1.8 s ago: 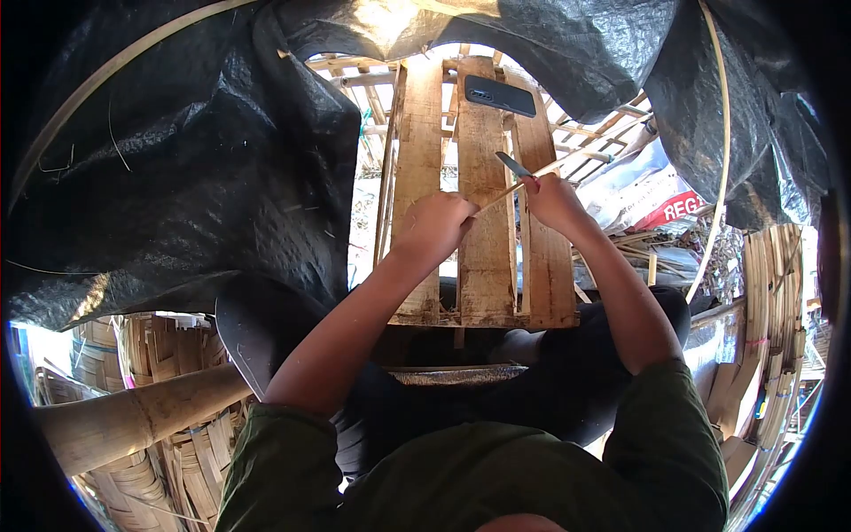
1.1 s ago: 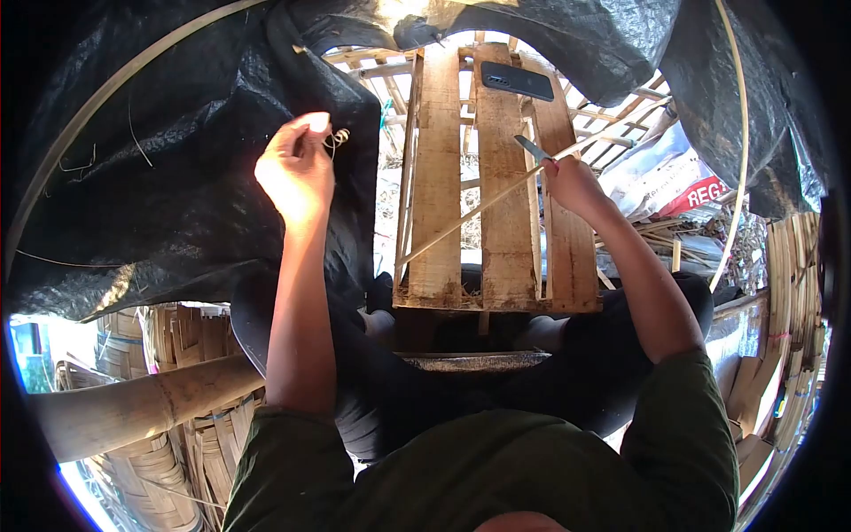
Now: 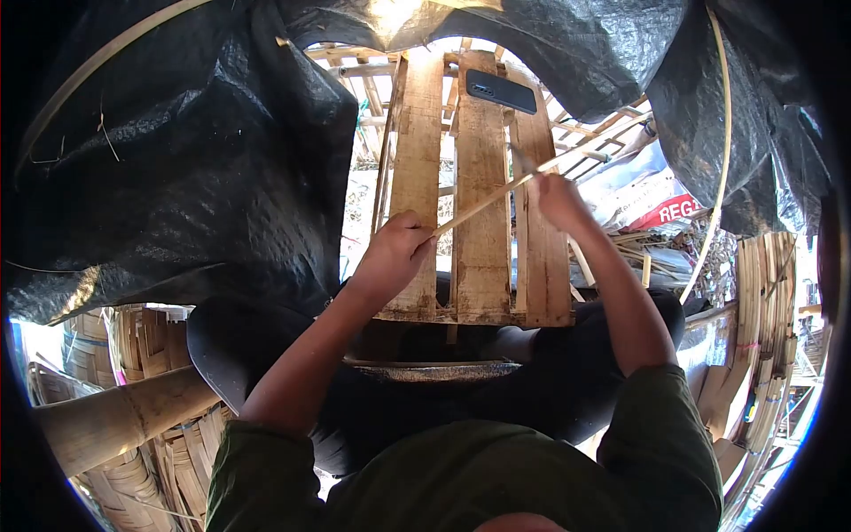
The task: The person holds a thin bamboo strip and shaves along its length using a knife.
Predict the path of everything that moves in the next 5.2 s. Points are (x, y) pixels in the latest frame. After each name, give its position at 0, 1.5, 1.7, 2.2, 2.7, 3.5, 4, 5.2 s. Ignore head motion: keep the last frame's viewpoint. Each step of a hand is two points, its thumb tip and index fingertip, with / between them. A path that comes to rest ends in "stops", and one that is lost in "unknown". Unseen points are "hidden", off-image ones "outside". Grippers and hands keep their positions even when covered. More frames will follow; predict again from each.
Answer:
knife with pink handle: (529, 168) (539, 164) (537, 171) (551, 163) (547, 165) (538, 172) (487, 202) (507, 182)
right hand: (538, 176)/(539, 194) (547, 172)/(549, 191) (539, 181)/(542, 199) (552, 171)/(554, 193) (547, 163)/(547, 186) (549, 173)/(550, 192) (499, 207)/(504, 228) (509, 191)/(517, 200)

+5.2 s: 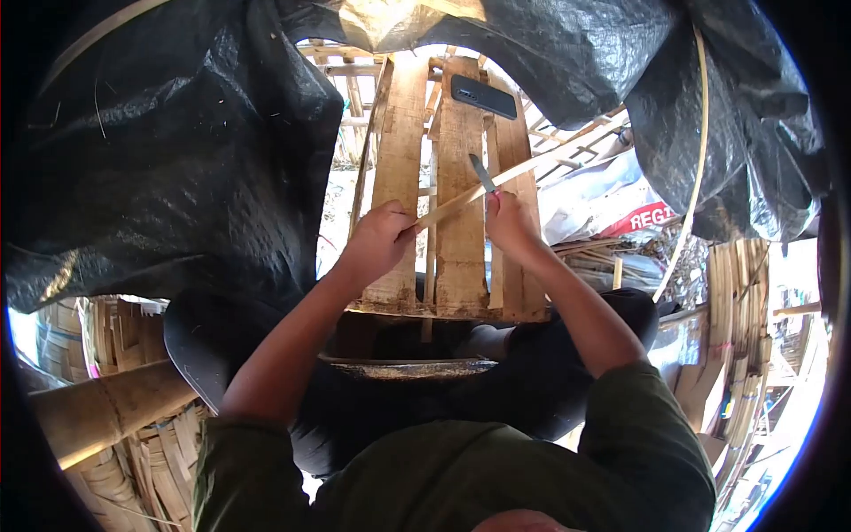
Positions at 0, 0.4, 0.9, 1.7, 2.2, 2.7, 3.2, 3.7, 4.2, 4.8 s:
knife with pink handle: (487, 182) (517, 171) (506, 174) (532, 167) (535, 162) (543, 155) (515, 170) (500, 178) stops
left hand: (418, 228)/(413, 227) (416, 228)/(412, 225) (416, 228)/(411, 227) (414, 227)/(410, 225) (415, 226)/(411, 224) (415, 227)/(412, 225) (414, 222)/(414, 209) stops
right hand: (488, 191)/(495, 201) (518, 177)/(521, 198) (507, 176)/(513, 197) (531, 166)/(527, 188) (533, 165)/(528, 188) (538, 166)/(534, 181) (516, 170)/(514, 194) (501, 188)/(507, 206) (501, 195)/(504, 216) (500, 190)/(511, 205)

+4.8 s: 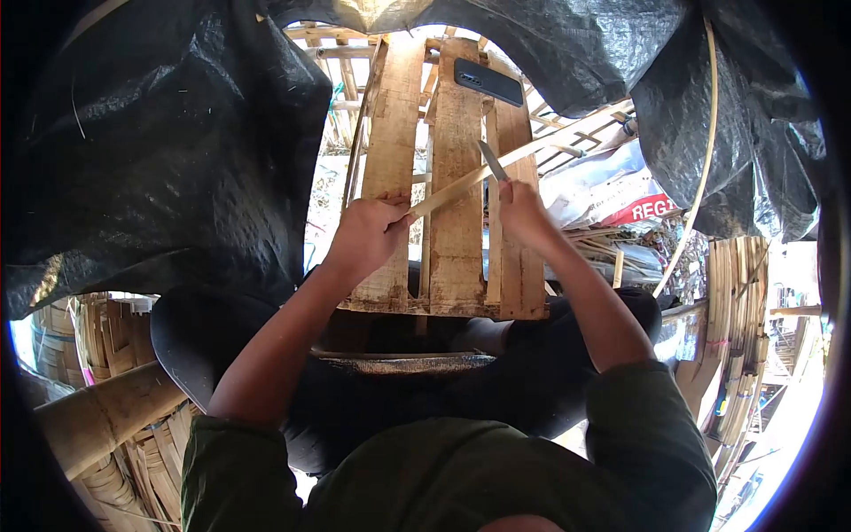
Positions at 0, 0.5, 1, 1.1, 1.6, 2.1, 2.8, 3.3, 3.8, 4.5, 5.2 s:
knife with pink handle: (499, 170) (487, 200) (553, 160) (498, 181) (531, 175) (546, 144) (490, 164) (469, 174) (516, 150) (460, 176) (448, 188)
right hand: (499, 180)/(511, 195) (491, 213)/(499, 231) (546, 174)/(542, 185) (511, 191)/(511, 206) (522, 175)/(525, 193) (529, 165)/(527, 193) (501, 170)/(509, 194) (474, 187)/(479, 211) (516, 156)/(516, 181) (481, 180)/(479, 204) (457, 197)/(464, 225)

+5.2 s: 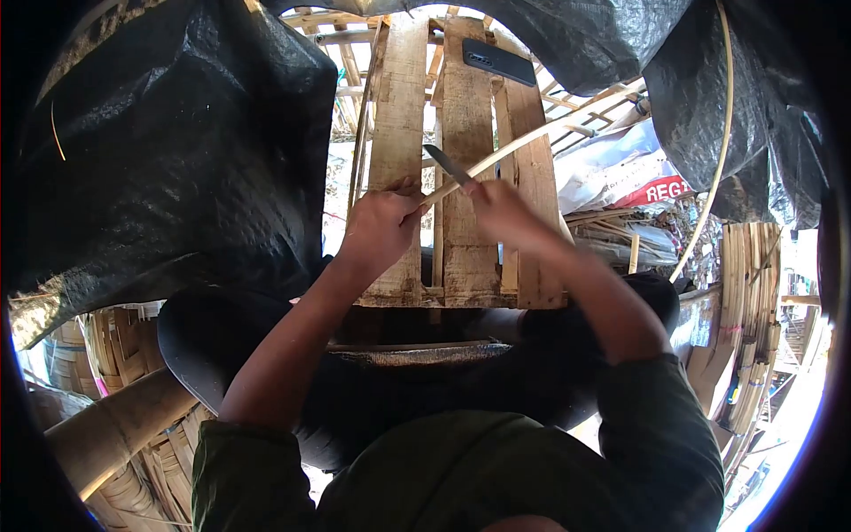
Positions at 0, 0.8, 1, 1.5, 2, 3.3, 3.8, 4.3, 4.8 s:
knife with pink handle: (459, 174) (469, 162) (501, 150) (454, 176) (458, 181) (509, 154) (463, 182) (526, 146) (459, 185)
left hand: (421, 207)/(424, 193) (424, 203)/(421, 197) (420, 208)/(423, 194) (425, 205)/(421, 200) (393, 237)/(403, 206) (438, 212)/(433, 201) stops
right hand: (469, 183)/(477, 212) (476, 184)/(478, 196) (499, 159)/(505, 186) (461, 191)/(472, 213) (469, 201)/(478, 221) (512, 157)/(516, 183) (486, 181)/(494, 209) (523, 160)/(524, 180) (469, 199)/(475, 213)

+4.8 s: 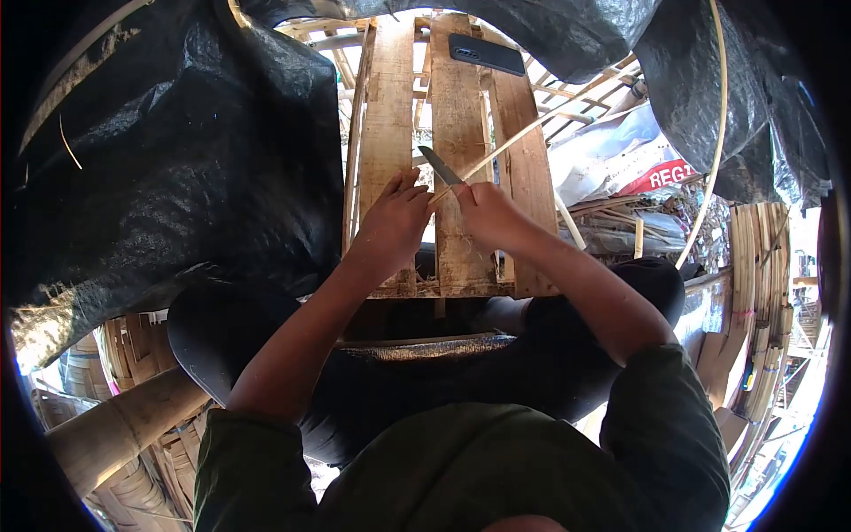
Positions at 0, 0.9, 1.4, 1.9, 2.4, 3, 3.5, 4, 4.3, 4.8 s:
knife with pink handle: (451, 177) (465, 147) (525, 127) (499, 144) (455, 169) (460, 172) (513, 121) (460, 157) (481, 134) (449, 179)
left hand: (431, 205)/(429, 198) (414, 224)/(418, 209) (413, 213)/(417, 199) (417, 216)/(419, 197) (416, 216)/(420, 197) (420, 215)/(420, 196) (418, 211)/(419, 198) stops
right hand: (461, 190)/(468, 204) (478, 169)/(488, 157) (531, 132)/(533, 158) (495, 157)/(506, 172) (465, 177)/(480, 189) (472, 185)/(481, 204) (512, 138)/(511, 167) (469, 170)/(483, 196) (488, 145)/(497, 179) (473, 170)/(482, 200)

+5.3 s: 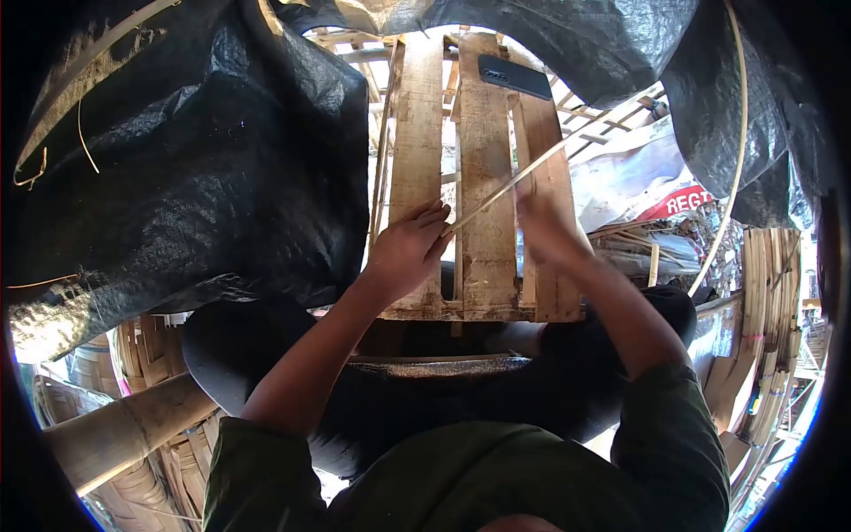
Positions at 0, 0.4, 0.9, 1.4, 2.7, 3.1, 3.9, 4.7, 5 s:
thin bamboo strip: (551, 153) (553, 154) (551, 155) (548, 157) (555, 157) (552, 163) (547, 168) stops
knife with pink handle: (519, 182) (475, 207) (469, 214) (492, 176) (493, 181) (480, 186) (471, 195) stops
left hand: (448, 235)/(449, 222) (449, 240)/(447, 226) (449, 238)/(450, 224) (449, 240)/(452, 226) (476, 214)/(469, 209) (458, 218)/(460, 216) (431, 236)/(438, 232) (462, 280)/(459, 270) (448, 266)/(446, 265)
right hand: (515, 188)/(519, 219) (489, 214)/(502, 245) (476, 222)/(484, 261) (496, 201)/(504, 186) (495, 206)/(508, 195) (490, 209)/(498, 195) (494, 210)/(490, 202) (489, 210)/(486, 198) (486, 212)/(487, 199)

